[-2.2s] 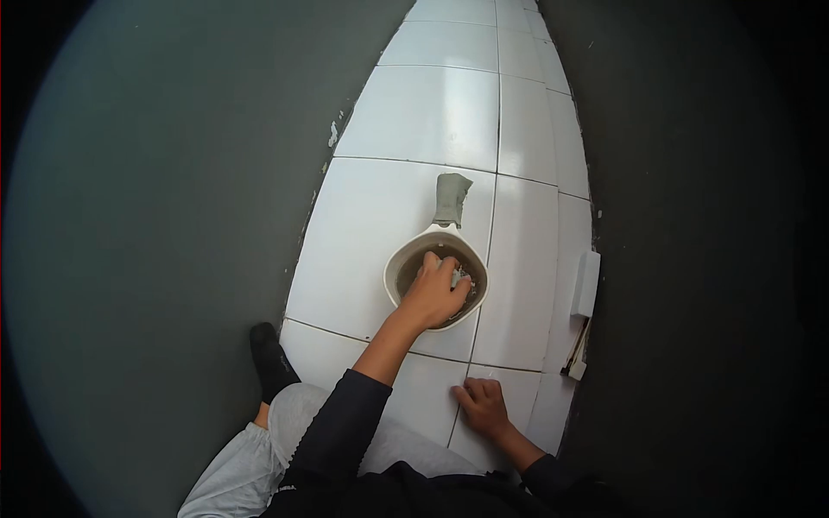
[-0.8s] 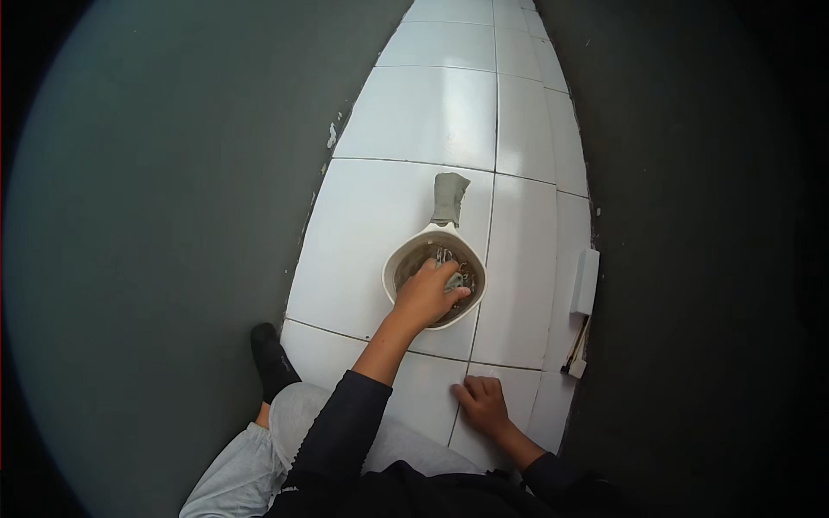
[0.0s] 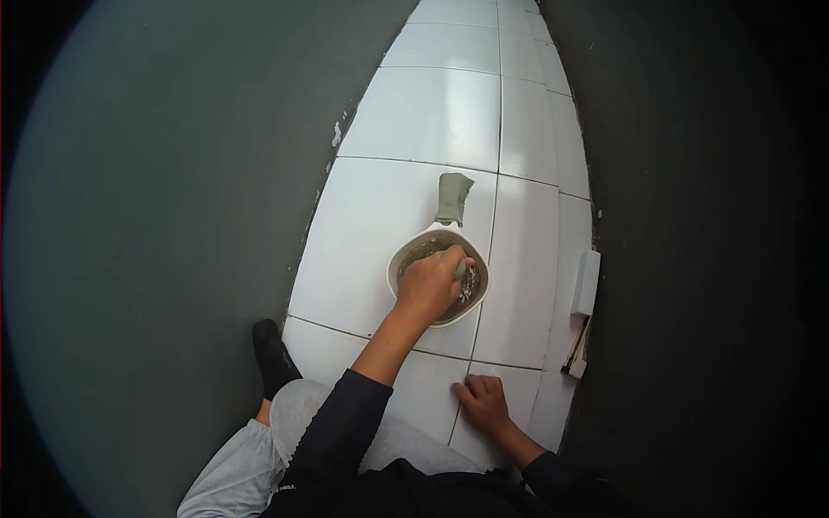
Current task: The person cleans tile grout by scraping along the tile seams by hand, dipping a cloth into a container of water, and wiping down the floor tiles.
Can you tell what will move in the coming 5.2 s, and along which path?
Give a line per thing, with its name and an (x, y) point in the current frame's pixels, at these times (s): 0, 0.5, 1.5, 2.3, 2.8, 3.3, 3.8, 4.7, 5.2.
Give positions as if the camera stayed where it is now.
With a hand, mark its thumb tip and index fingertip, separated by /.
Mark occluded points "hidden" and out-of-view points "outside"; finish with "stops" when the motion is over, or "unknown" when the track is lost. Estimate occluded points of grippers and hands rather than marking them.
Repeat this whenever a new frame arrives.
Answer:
gray-green cleaning cloth: (460, 268) (395, 275) (298, 284) (335, 317) (397, 333) (440, 344) (482, 353) (548, 362) (552, 355)
small thin scraping stick: hidden hidden hidden hidden hidden hidden (524, 389) (554, 387) (556, 386)
left hand: (461, 268)/(458, 264) (464, 249)/(455, 281) (298, 294)/(293, 278) (330, 330)/(333, 322) (387, 346)/(392, 337) (434, 358)/(437, 346) (476, 367)/(478, 354) (541, 373)/(545, 364) (539, 364)/(550, 349)
right hand: (466, 396)/(458, 389) (466, 397)/(457, 388) (468, 396)/(456, 386) (466, 395)/(457, 386) (473, 391)/(469, 381) (503, 389)/(504, 377) (524, 392)/(521, 386) (554, 389)/(550, 382) (558, 389)/(561, 379)

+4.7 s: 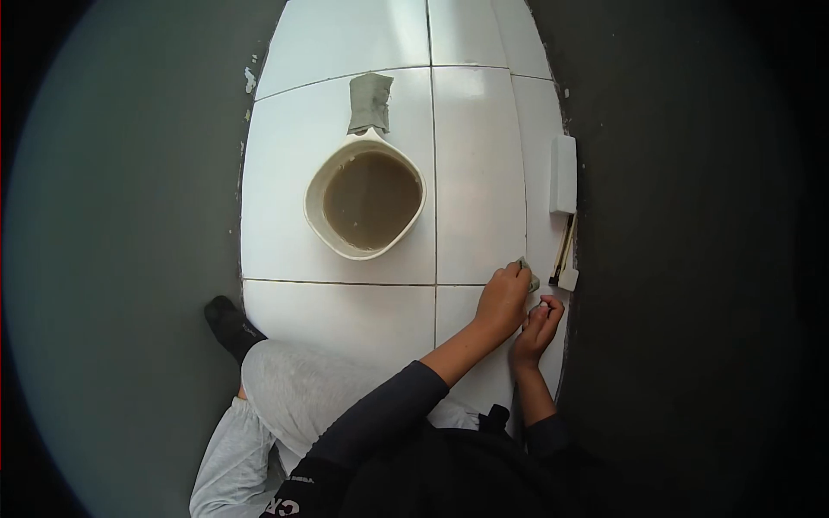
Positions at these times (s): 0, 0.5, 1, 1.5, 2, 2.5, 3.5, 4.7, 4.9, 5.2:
gray-green cleaning cloth: (528, 277) (526, 271) (430, 309) (256, 307) (212, 312) (227, 259) (245, 291) (330, 192) (374, 184) (378, 184)
left hand: (523, 291)/(525, 280) (511, 284)/(523, 263) (405, 310)/(421, 287) (243, 310)/(250, 300) (217, 317)/(194, 291) (226, 267)/(225, 249) (270, 296)/(252, 282) (321, 212)/(311, 176) (374, 206)/(372, 179) (375, 205)/(374, 176)
right hand: (542, 308)/(537, 300) (548, 308)/(550, 294) (542, 304)/(544, 291) (537, 307)/(538, 292) (360, 313)/(357, 301) (354, 317)/(348, 309) (370, 300)/(359, 291) (356, 308)/(354, 294) stops

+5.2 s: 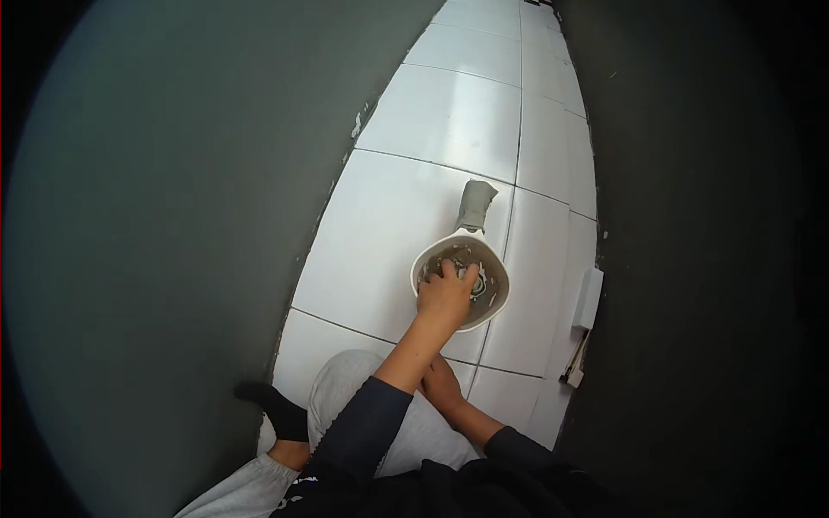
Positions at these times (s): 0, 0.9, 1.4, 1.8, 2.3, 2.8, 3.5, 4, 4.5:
gray-green cleaning cloth: (469, 276) (472, 287) (474, 280) (475, 282) (473, 282) (473, 281) hidden hidden (408, 257)
left hand: (461, 291)/(467, 268) (457, 293)/(468, 268) (463, 288)/(472, 260) (478, 284)/(477, 255) (477, 280)/(469, 268) (473, 272)/(479, 257) (490, 263)/(477, 283) (483, 256)/(470, 283) (400, 285)/(400, 238)

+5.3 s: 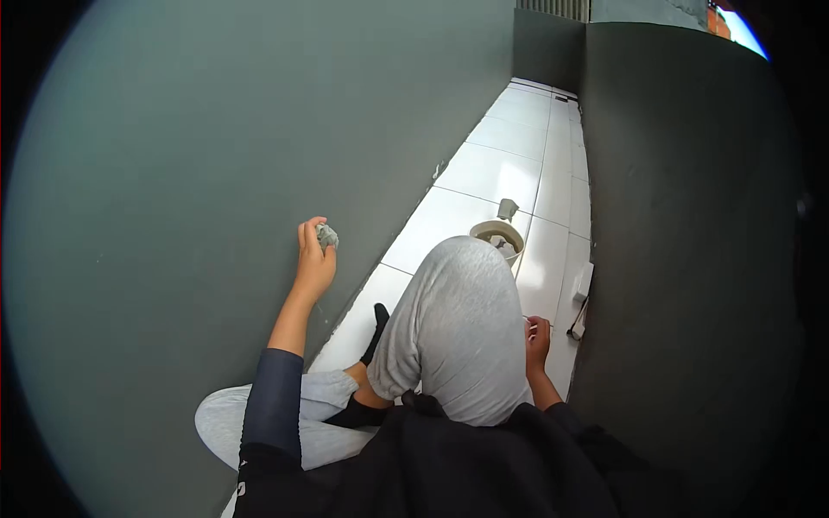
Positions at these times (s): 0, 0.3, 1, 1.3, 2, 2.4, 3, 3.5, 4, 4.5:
gray-green cleaning cloth: (326, 237) (346, 241) (366, 263) (396, 218) (456, 230) (461, 234) (456, 238) stops
small thin scraping stick: (538, 322) (537, 318) (536, 310) (512, 308) hidden hidden hidden hidden hidden hidden
left hand: (327, 246)/(324, 219) (345, 251)/(342, 226) (366, 269)/(367, 249) (401, 225)/(398, 207) (455, 237)/(461, 221) (458, 241)/(465, 227) (454, 245)/(460, 230) (453, 248)/(459, 235) stops
right hand: (524, 323)/(529, 320) (545, 301)/(551, 299) (523, 307)/(530, 303) (506, 308)/(510, 305) (480, 299)/(481, 295) (478, 301)/(480, 296) (472, 298)/(472, 294) (462, 295)/(462, 292) (463, 295)/(465, 291) (477, 299)/(478, 295)

